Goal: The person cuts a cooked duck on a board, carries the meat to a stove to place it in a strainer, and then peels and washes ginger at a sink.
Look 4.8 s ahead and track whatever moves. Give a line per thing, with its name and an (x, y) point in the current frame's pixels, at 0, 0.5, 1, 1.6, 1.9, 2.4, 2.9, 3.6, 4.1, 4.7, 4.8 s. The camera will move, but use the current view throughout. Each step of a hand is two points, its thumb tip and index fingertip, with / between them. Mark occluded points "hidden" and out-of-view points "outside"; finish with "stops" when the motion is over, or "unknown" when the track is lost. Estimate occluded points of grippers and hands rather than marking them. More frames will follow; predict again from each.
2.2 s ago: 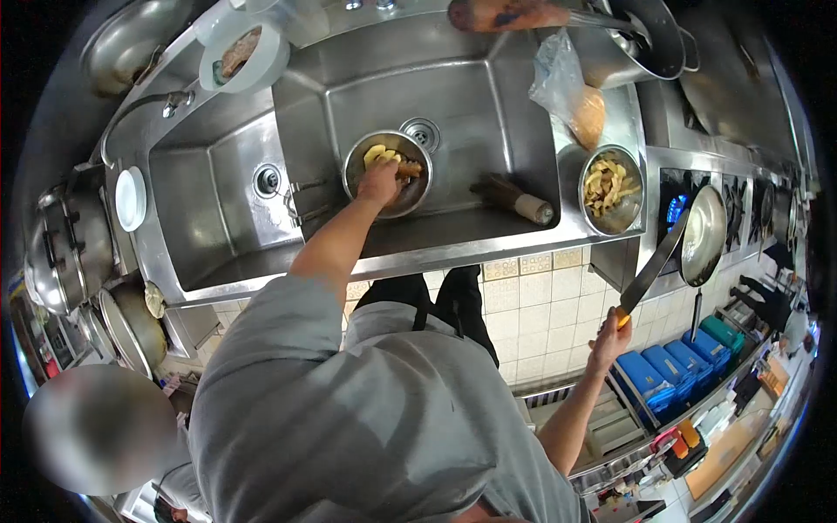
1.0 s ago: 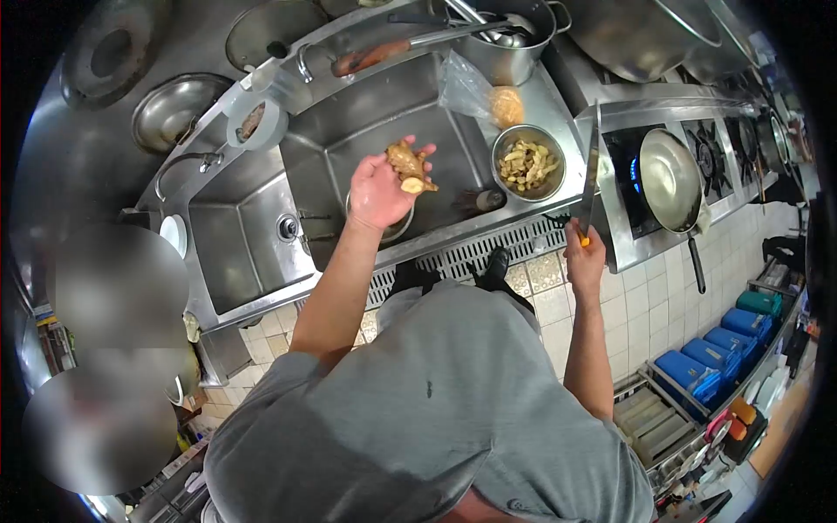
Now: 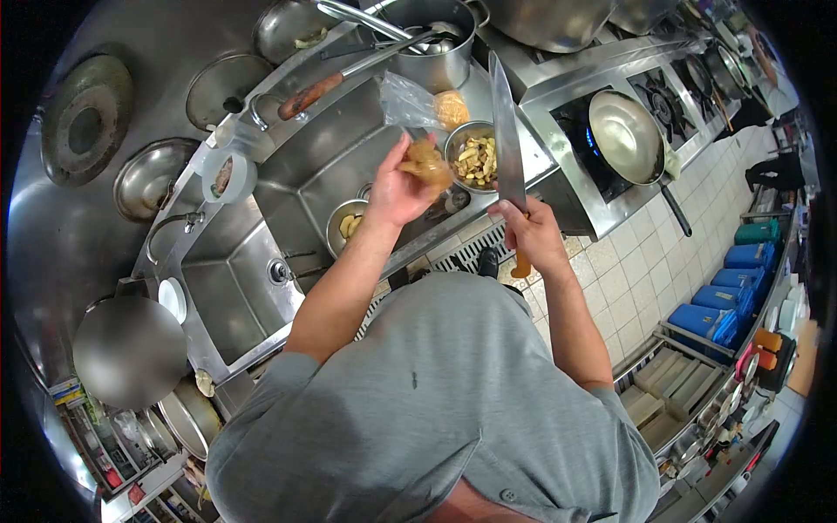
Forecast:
large knife with orange handle: (510, 163) (448, 208) (445, 181) (505, 167) (446, 193) (444, 190) (498, 168) (474, 184) (495, 180) (499, 175) (472, 177)
piece of ginger root: (426, 165) (438, 152) (451, 153) (447, 166) (454, 158) (451, 161) (454, 169) (456, 189) (459, 176) (464, 175) (464, 190)
left hand: (397, 132)/(428, 140) (413, 124)/(435, 134) (425, 137)/(448, 140) (433, 138)/(445, 151) (438, 124)/(461, 144) (420, 135)/(446, 143) (436, 135)/(459, 146) (445, 137)/(468, 156) (444, 130)/(469, 152) (451, 137)/(470, 160) (457, 138)/(473, 161)
right hand: (505, 202)/(494, 208) (492, 223)/(495, 181) (488, 203)/(486, 160) (533, 202)/(530, 180) (495, 213)/(488, 167) (485, 209)/(481, 169) (525, 191)/(521, 165) (508, 200)/(500, 170) (517, 195)/(512, 169) (523, 194)/(518, 168) (508, 197)/(500, 167)

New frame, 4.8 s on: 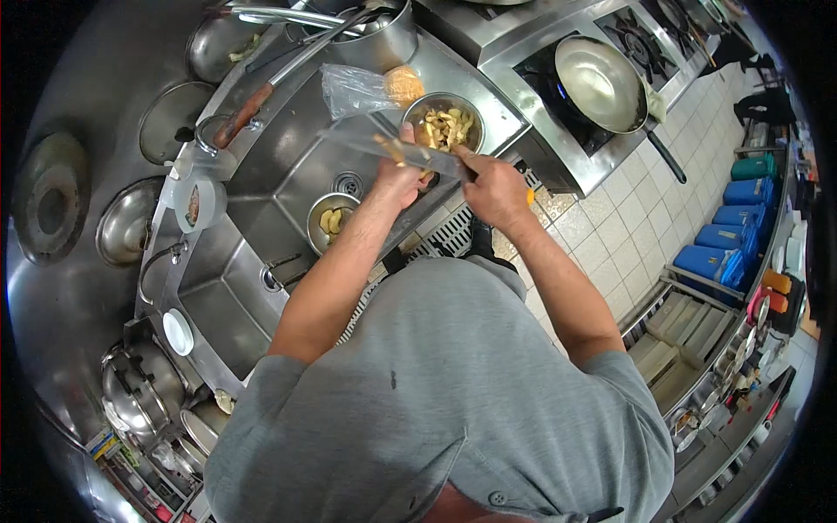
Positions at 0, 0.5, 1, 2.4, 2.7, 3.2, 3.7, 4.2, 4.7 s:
large knife with orange handle: (428, 160) (482, 147) (434, 161) (403, 183) (397, 176) (391, 181) (395, 177) (427, 165) (414, 161)
piece of ginger root: (424, 174) (412, 160) (431, 175) (401, 142) (403, 132) (407, 142) (413, 144) stops
left hand: (405, 120)/(428, 140) (395, 125)/(419, 148) (445, 182)/(439, 167) (388, 102)/(408, 121) (383, 109)/(403, 113) (383, 104)/(422, 111) (397, 116)/(427, 125) (401, 130)/(413, 135) (398, 114)/(408, 122)
right hand: (470, 174)/(457, 143) (515, 164)/(506, 143) (470, 176)/(460, 152) (457, 188)/(438, 146) (454, 181)/(433, 133) (450, 185)/(428, 136) (445, 181)/(432, 136) (475, 176)/(460, 136) (462, 177)/(447, 138)

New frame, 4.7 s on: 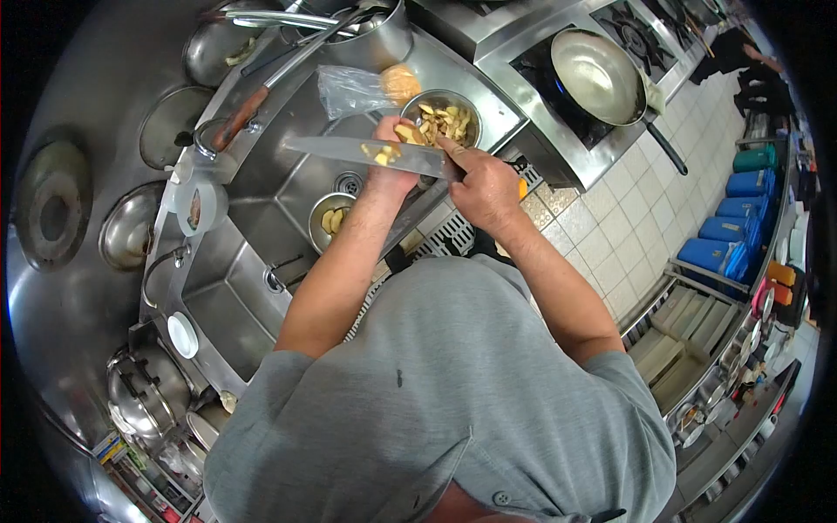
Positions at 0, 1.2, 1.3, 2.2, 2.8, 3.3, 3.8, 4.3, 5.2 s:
large knife with orange handle: (409, 158) (456, 145) (470, 143) (544, 156) (408, 163) (421, 147) (422, 150) (490, 142) (458, 138)
piece of ginger root: (409, 136) (401, 145) (393, 138) (425, 158) (421, 130) (418, 125) (427, 125) (406, 141) (430, 149)
left hand: (393, 113)/(404, 119) (388, 113)/(394, 120) (386, 111)/(393, 118) (439, 129)/(443, 130) (404, 102)/(430, 98) (395, 107)/(420, 100) (402, 104)/(426, 107) (393, 112)/(415, 116) (413, 118)/(429, 122)
right hand: (459, 173)/(442, 134) (489, 156)/(475, 133) (504, 157)/(492, 135) (568, 183)/(581, 166) (461, 183)/(453, 131) (468, 165)/(458, 122) (469, 169)/(459, 129) (518, 164)/(509, 141) (489, 159)/(482, 129)

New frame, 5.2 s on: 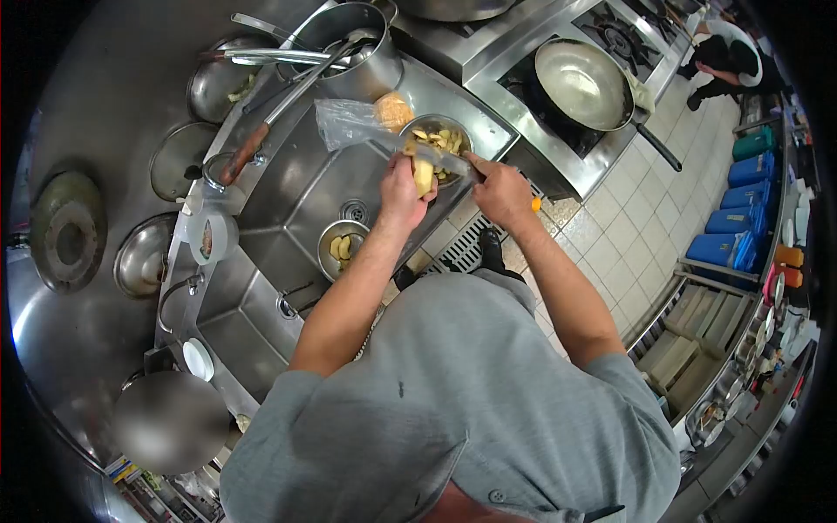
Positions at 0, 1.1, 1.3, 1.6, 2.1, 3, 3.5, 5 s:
large knife with orange handle: (449, 161) (403, 194) (405, 188) (449, 160) (459, 163) (488, 159) (538, 169) (407, 198)
piece of ginger root: (422, 174) (407, 160) (409, 159) (403, 174) (407, 175) (431, 173) (435, 180) (403, 161)
left hand: (404, 145)/(420, 148) (394, 139)/(417, 132) (392, 140)/(414, 132) (392, 145)/(415, 140) (393, 148)/(412, 148) (435, 174)/(435, 154) (441, 167)/(443, 156) (378, 144)/(405, 137)
right hand: (479, 178)/(470, 150) (451, 198)/(426, 158) (454, 192)/(433, 155) (482, 180)/(471, 148) (485, 184)/(477, 156) (507, 176)/(510, 148) (564, 189)/(572, 167) (458, 199)/(441, 164)

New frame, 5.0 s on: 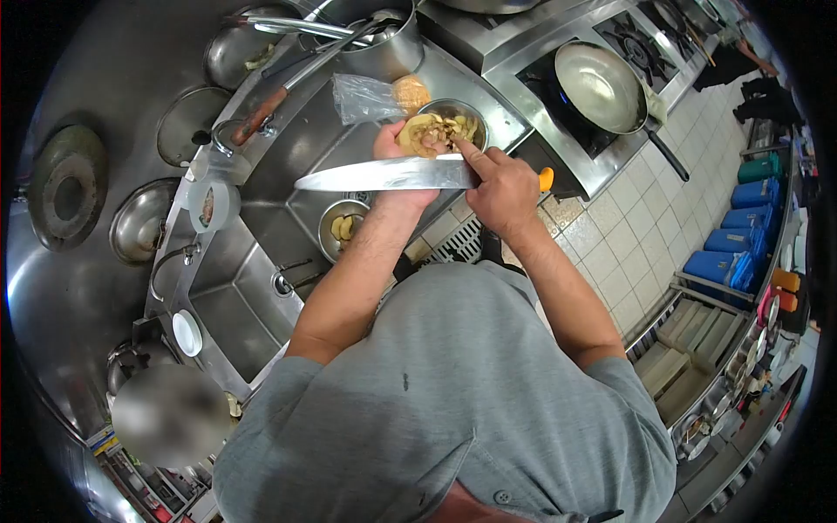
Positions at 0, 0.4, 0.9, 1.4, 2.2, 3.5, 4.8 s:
large knife with orange handle: (424, 173) (457, 156) (448, 148) (437, 151) (448, 152) (462, 153) (453, 154)
piece of ginger root: (422, 136) (400, 139) (423, 149) (428, 142) (430, 141) (421, 164) (405, 150)
left hand: (399, 117)/(426, 112) (378, 126)/(396, 124) (397, 119)/(419, 118) (398, 122)/(415, 116) (414, 121)/(431, 122) (411, 138)/(423, 145) (395, 117)/(420, 120)
right hand: (475, 178)/(461, 141) (504, 171)/(490, 135) (493, 162)/(481, 128) (481, 168)/(470, 136) (481, 165)/(473, 135) (495, 168)/(485, 142) (492, 171)/(490, 146)

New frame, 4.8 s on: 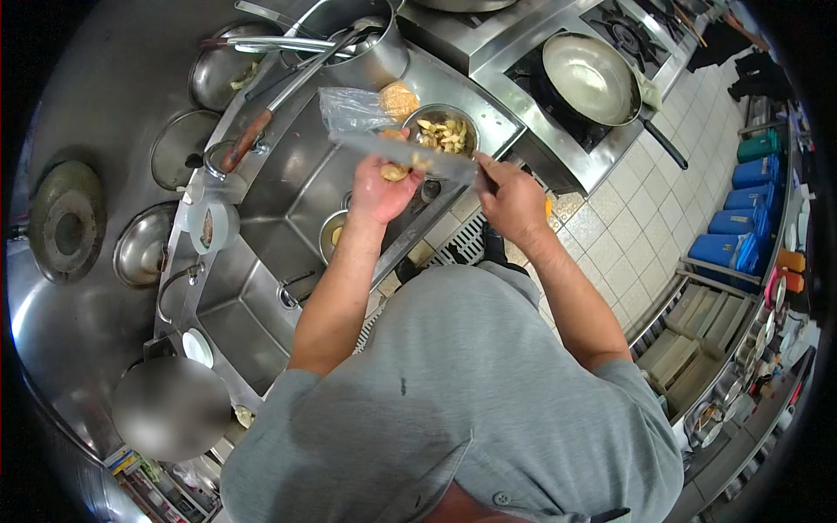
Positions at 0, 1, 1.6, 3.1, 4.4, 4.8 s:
large knife with orange handle: (442, 165) (394, 178) (395, 176) (438, 154) (484, 140) (537, 154)
piece of ginger root: (394, 163) (390, 143) (396, 144) (404, 175) (430, 172) (455, 180)
left hand: (380, 131)/(406, 131) (349, 139)/(389, 125) (360, 136)/(395, 128) (382, 137)/(408, 145) (435, 157)/(431, 147) (465, 186)/(453, 127)
right hand: (483, 179)/(478, 153) (440, 190)/(426, 148) (443, 183)/(425, 146) (478, 160)/(464, 131) (506, 157)/(504, 128) (554, 161)/(557, 145)

